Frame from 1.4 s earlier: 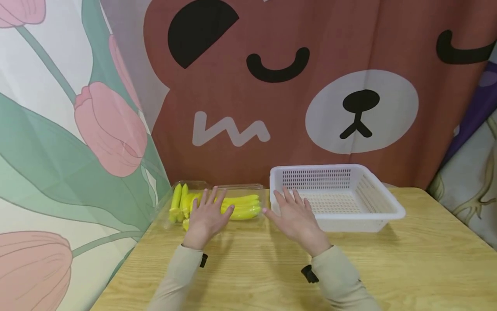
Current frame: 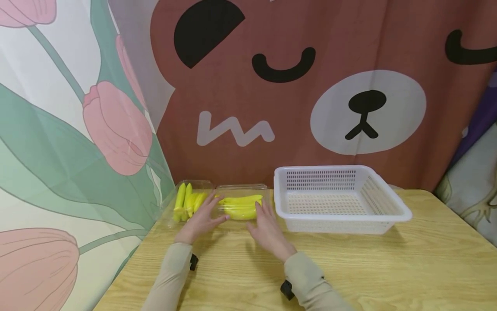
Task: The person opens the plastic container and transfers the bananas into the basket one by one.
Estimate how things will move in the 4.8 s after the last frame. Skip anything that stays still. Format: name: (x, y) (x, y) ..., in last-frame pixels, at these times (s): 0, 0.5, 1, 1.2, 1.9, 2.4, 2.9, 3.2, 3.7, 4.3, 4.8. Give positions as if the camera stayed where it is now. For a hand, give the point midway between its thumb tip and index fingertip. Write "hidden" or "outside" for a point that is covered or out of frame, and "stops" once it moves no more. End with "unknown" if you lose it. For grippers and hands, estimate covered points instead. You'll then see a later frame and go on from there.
yellow banana bunch: (241, 207) (240, 210) (240, 214) (239, 216) (238, 220) (239, 220) (239, 218) (239, 218) stops
right hand: (253, 212) (255, 217) (255, 228) (255, 229) (256, 225) (254, 224) (258, 223) (257, 225) (256, 223) (259, 212) (258, 208)

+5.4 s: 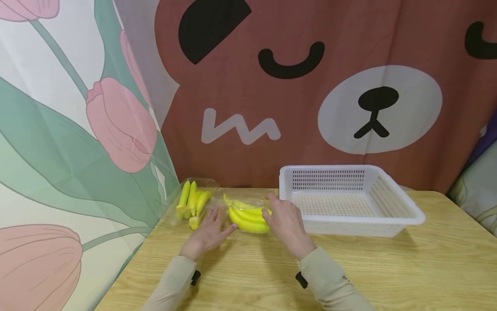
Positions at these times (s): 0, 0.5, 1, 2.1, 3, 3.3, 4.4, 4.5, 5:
clear plastic clamshell container: (248, 213) (250, 203) (249, 201) hidden (249, 201) stops
yellow banana bunch: (248, 217) (248, 217) (248, 217) (244, 213) (242, 212) (241, 210) (244, 183) (248, 182) (261, 179)
right hand: (266, 204) (269, 179) (265, 185) (249, 216) (246, 215) (247, 214) (249, 188) (252, 187) (264, 184)

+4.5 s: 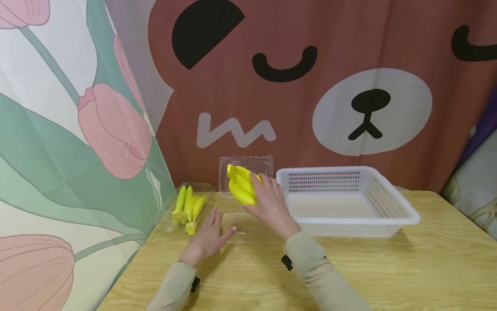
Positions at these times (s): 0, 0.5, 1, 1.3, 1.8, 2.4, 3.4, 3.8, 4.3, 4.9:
yellow banana bunch: (244, 186) (257, 182) (271, 176) (280, 175) (298, 175) (313, 176) (331, 182) (330, 184) stops
right hand: (248, 191) (261, 187) (275, 182) (283, 181) (301, 181) (318, 182) (338, 189) (337, 191) stops

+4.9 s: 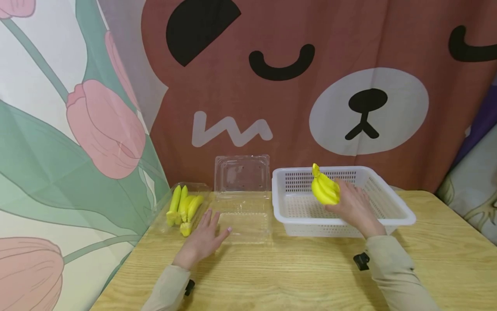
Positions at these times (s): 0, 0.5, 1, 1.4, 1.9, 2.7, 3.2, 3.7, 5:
yellow banana bunch: (325, 187) (327, 204) (327, 203) (328, 204) (332, 204) stops
right hand: (332, 193) (333, 192) (334, 190) (333, 189) (323, 188) (286, 191) (265, 192) (236, 201) (187, 230)

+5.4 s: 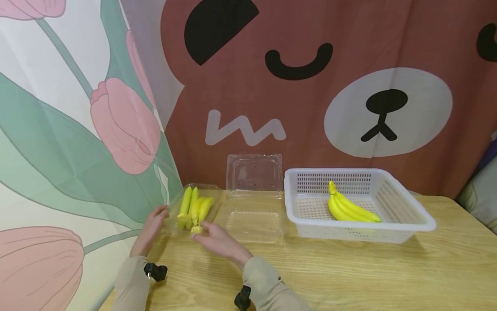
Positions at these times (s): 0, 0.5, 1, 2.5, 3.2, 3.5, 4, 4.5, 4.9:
left hand: (169, 210) (164, 212) (165, 215) (167, 220) (167, 220) (166, 222) (168, 218) (172, 216) (172, 216)
right hand: (197, 229) (201, 226) (195, 221) (193, 217) (190, 221) (189, 224) (188, 224) (188, 223) (196, 212)

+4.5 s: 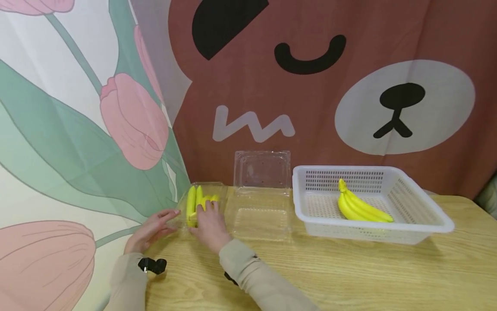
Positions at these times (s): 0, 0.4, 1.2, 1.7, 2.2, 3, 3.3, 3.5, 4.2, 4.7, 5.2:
clear plastic box of bananas: (202, 206) (202, 206) (201, 198) (203, 189) (209, 183) (243, 176) (259, 176) (268, 175) (294, 175) (313, 174) (324, 175)
left hand: (179, 213) (180, 212) (177, 203) (176, 192) (182, 188) (219, 183) (236, 182) (245, 181) (271, 180) (289, 180) (300, 181)
right hand: (195, 219) (203, 208) (202, 205) (206, 196) (213, 191) (250, 185) (268, 186) (278, 185) (307, 187) (329, 186) (342, 186)

